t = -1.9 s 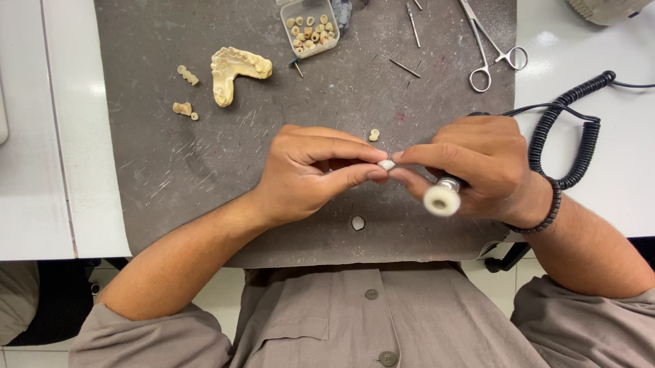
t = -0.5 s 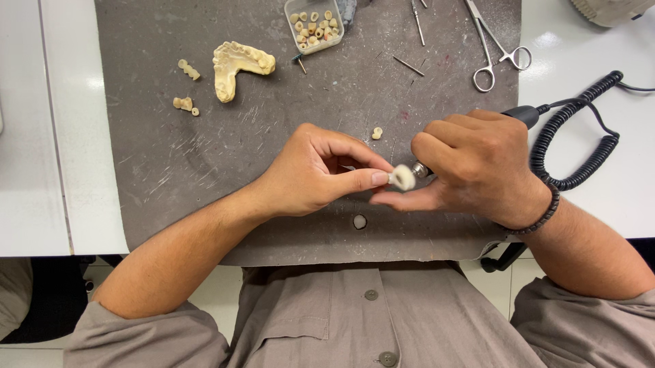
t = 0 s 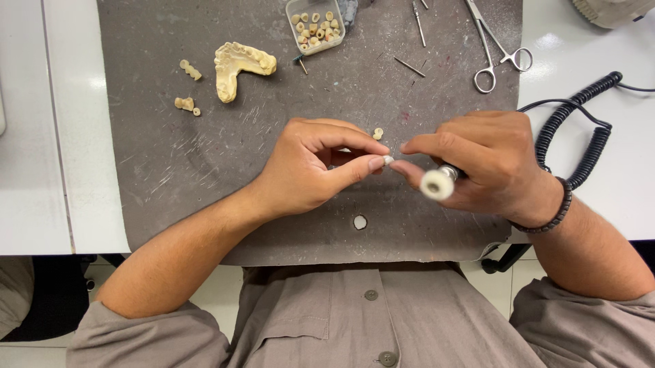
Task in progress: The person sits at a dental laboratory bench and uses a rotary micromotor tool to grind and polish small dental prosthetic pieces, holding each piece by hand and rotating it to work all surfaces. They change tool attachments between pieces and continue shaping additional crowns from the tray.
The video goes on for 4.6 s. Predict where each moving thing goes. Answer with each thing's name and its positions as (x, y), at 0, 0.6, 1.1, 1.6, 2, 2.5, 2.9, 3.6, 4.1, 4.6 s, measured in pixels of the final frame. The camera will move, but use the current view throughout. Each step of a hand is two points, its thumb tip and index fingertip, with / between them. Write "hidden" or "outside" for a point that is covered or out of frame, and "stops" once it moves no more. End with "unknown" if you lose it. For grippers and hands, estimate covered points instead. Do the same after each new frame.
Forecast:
black rotary handpiece with polishing wheel: (450, 170) (438, 168) (456, 120) (505, 106) (569, 187) outside (631, 142) (489, 223) (480, 223) (483, 224)
small white dental crown: (388, 160) (389, 150) (362, 124) (356, 119) (356, 122) (368, 118) (368, 124) (375, 142) stops
left hand: (374, 165)/(384, 157) (383, 164)/(391, 142) (359, 138)/(370, 116) (349, 125)/(367, 109) (357, 139)/(366, 112) (362, 134)/(376, 111) (362, 137)/(373, 118) (370, 157)/(373, 131) stops
right hand: (393, 168)/(411, 151) (395, 155)/(402, 142) (418, 127)/(427, 105) (485, 123)/(510, 95) (596, 184)/(569, 183) outside/(652, 190) (503, 146)/(538, 106) (403, 174)/(434, 151) (397, 175)/(422, 156) (398, 173)/(429, 156)

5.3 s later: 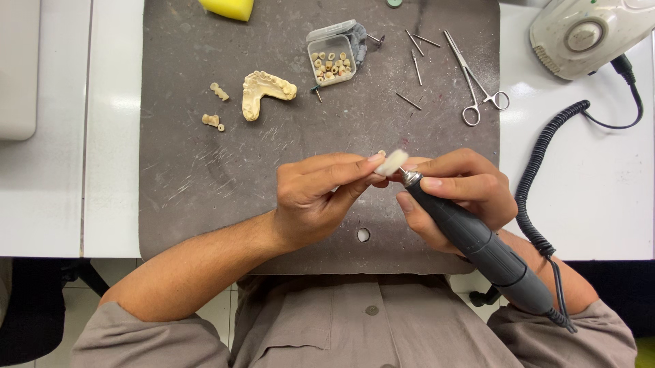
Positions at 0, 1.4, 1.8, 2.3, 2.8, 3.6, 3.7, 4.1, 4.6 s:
black rotary handpiece with polishing wheel: (478, 241) (489, 227) (480, 225) (463, 161) (471, 144) (473, 132) (472, 131) (471, 134) (483, 136)
small white dental crown: (379, 169) (380, 156) (384, 153) (406, 302) hidden hidden hidden hidden hidden
left hand: (375, 178)/(382, 156) (376, 164)/(375, 149) (376, 164)/(386, 144) (350, 117)/(354, 118) (357, 152)/(356, 141) (324, 180)/(318, 160) (325, 183)/(319, 162) (331, 179)/(325, 161) (325, 181)/(318, 168)
right hand: (402, 193)/(432, 176) (410, 186)/(430, 164) (408, 181)/(429, 161) (401, 120)/(421, 108) (409, 103)/(427, 93) (415, 87)/(432, 76) (412, 89)/(431, 73) (409, 91)/(428, 75) (422, 90)/(441, 73)

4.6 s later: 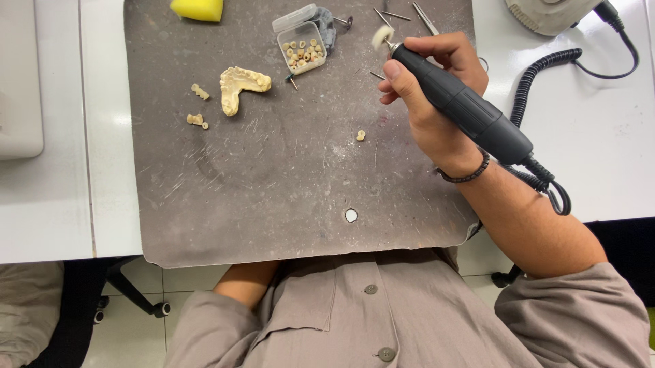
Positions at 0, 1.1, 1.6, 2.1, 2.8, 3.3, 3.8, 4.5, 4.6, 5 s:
black rotary handpiece with polishing wheel: (461, 103) (476, 110) (492, 136) (471, 150) (440, 173) (465, 159) (452, 177) (456, 178) (453, 180) (443, 185)
small white dental crown: hidden (359, 99) (364, 110) (361, 113) (352, 119) (363, 108) (370, 116) (366, 112) (368, 114) (368, 117)
left hand: (320, 170)/(313, 158) (355, 112)/(354, 94) (354, 121)/(358, 104) (357, 121)/(354, 100) (356, 121)/(350, 96) (356, 119)/(358, 99) (359, 123)/(367, 110) (355, 119)/(362, 110) stops
right hand: (394, 65)/(410, 46) (400, 80)/(406, 58) (404, 119)/(414, 98) (390, 127)/(402, 103) (364, 145)/(372, 119) (390, 122)/(401, 97) (383, 136)/(397, 112) (389, 134)/(405, 111) (385, 134)/(402, 110) (376, 138)/(389, 116)

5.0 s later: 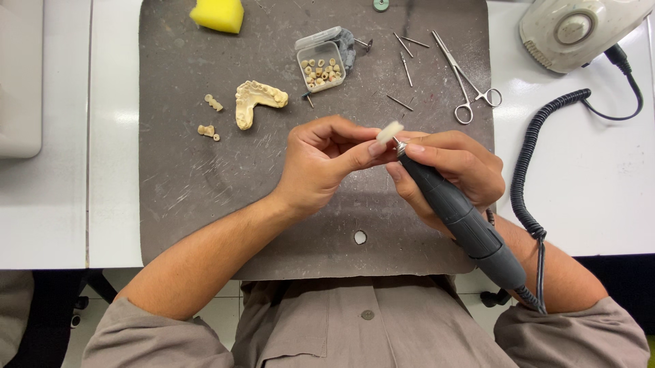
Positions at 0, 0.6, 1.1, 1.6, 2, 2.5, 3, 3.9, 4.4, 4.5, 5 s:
black rotary handpiece with polishing wheel: (461, 217) (465, 209) (460, 214) (466, 209) (495, 193) (495, 199) (495, 195) (484, 201) (504, 187) (505, 177) (501, 171)
small white dental crown: (381, 139) (381, 138) (379, 139) (382, 139) (385, 141) (382, 142) (383, 142) (383, 134) (378, 150) (375, 152) (375, 158)
left hand: (374, 146)/(379, 137) (374, 149)/(378, 137) (374, 149)/(376, 139) (375, 152)/(378, 140) (376, 153)/(384, 138) (375, 152)/(382, 135) (377, 153)/(383, 136) (372, 140)/(383, 123) (379, 157)/(382, 142) (376, 159)/(379, 144) (375, 166)/(378, 155)
right hand: (393, 164)/(410, 145) (396, 159)/(415, 139) (391, 162)/(407, 144) (396, 158)/(412, 137) (420, 159)/(434, 136) (412, 165)/(423, 142) (413, 159)/(428, 134) (407, 162)/(424, 139) (416, 160)/(426, 140) (412, 161)/(419, 142) (406, 166)/(411, 149)

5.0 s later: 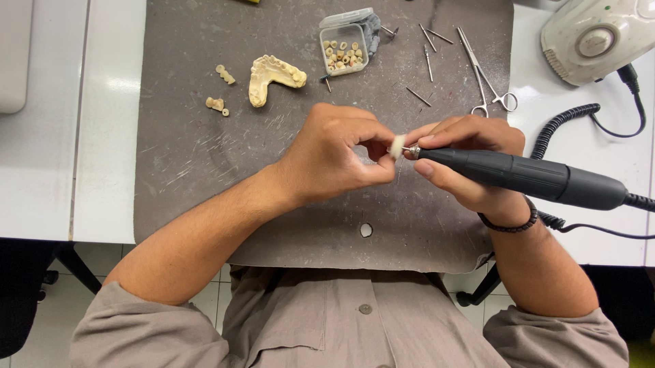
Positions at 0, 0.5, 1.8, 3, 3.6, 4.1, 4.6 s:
black rotary handpiece with polishing wheel: (517, 175) (516, 186) (492, 201) (499, 199) (494, 195) (498, 208) (532, 194)
small white dental crown: (391, 150) (391, 148) (405, 138) (412, 139) (411, 140) (413, 141) (408, 145)
left hand: (390, 158)/(395, 147) (392, 154)/(396, 148) (402, 143)/(408, 146) (399, 148)/(408, 133) (404, 151)/(416, 133) (402, 151)/(412, 132) (401, 153)/(390, 130)
right hand: (420, 162)/(427, 145) (419, 160)/(429, 145) (415, 149)/(438, 122) (420, 148)/(444, 119) (420, 147)/(438, 118) (427, 152)/(455, 121) (437, 157)/(453, 138)

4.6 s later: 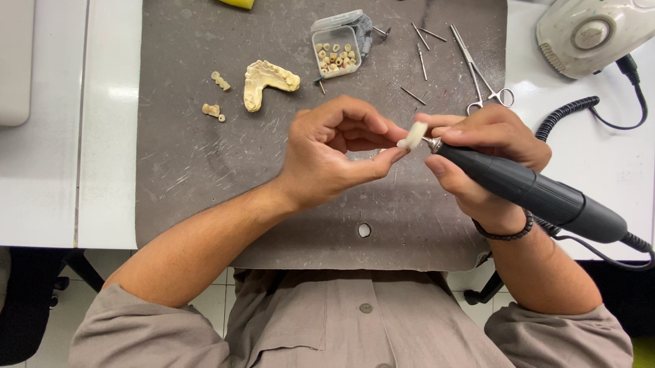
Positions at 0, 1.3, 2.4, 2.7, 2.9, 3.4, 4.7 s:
black rotary handpiece with polishing wheel: (527, 190) (543, 191) (534, 199) (531, 199) (531, 201) (529, 204) (525, 203)
left hand: (396, 152)/(383, 130) (394, 151)/(403, 134) (397, 148)/(414, 130) (397, 148)/(414, 130) (396, 148)/(411, 130) (397, 148)/(415, 131) (395, 151)/(401, 107)
right hand: (432, 155)/(447, 136) (458, 153)/(473, 136) (444, 156)/(460, 138) (439, 160)/(455, 142) (437, 162)/(452, 143) (438, 164)/(455, 145) (436, 161)/(457, 140)

